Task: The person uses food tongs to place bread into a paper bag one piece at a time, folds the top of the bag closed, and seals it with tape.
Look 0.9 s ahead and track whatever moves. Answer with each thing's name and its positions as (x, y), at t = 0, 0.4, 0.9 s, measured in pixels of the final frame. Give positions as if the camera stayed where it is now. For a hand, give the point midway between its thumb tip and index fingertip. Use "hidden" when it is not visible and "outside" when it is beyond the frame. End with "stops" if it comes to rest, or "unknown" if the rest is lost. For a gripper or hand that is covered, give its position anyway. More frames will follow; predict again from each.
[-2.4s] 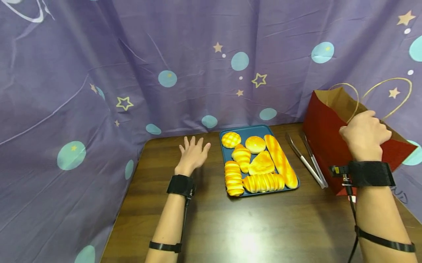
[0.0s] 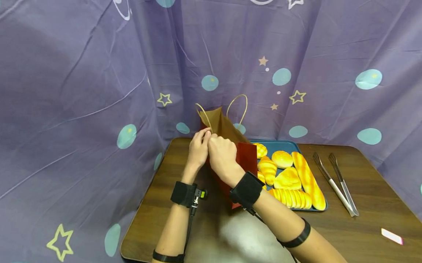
red paper bag: (231, 152) (218, 158) (210, 160)
left hand: (214, 129) (201, 129) (187, 134)
right hand: (218, 145) (203, 147) (238, 135)

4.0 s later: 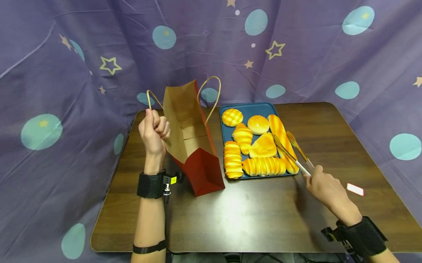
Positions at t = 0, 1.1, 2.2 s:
metal tongs with white handles: (296, 156) (304, 151) hidden
right hand: (317, 179) (326, 172) unknown

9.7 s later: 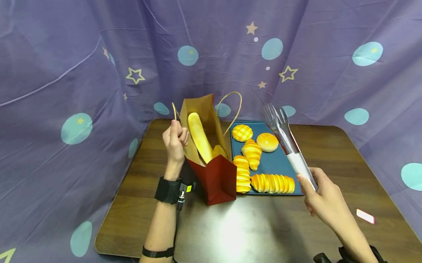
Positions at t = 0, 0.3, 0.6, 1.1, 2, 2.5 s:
metal tongs with white handles: (290, 148) (280, 166) (275, 170) (272, 173) (283, 168) hidden
croissant: (252, 153) (252, 153) (252, 153) (254, 152) (259, 144) hidden
right hand: (302, 176) (295, 186) (289, 192) (285, 193) (296, 190) unknown

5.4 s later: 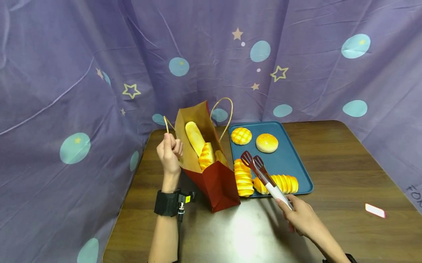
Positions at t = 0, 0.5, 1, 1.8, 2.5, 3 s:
metal tongs with white handles: (268, 183) (262, 184) (259, 183) (263, 180) (280, 141) hidden
ridged bread roll: (243, 178) (243, 178) (243, 178) (245, 171) (255, 123) hidden
right hand: (282, 205) (277, 206) (274, 203) (278, 200) (290, 173) unknown

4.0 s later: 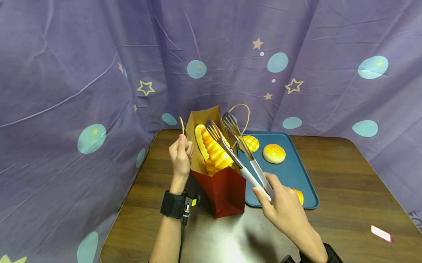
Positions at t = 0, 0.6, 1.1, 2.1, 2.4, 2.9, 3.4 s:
metal tongs with white handles: (243, 159) (280, 168) (297, 212) (302, 213) (299, 209) (310, 189) hidden
tapered ridged bread loaf: (297, 196) (297, 196) (297, 196) (314, 194) (303, 191) (301, 161) hidden
right hand: (263, 185) (297, 197) (324, 237) (335, 234) (330, 231) (334, 212) unknown

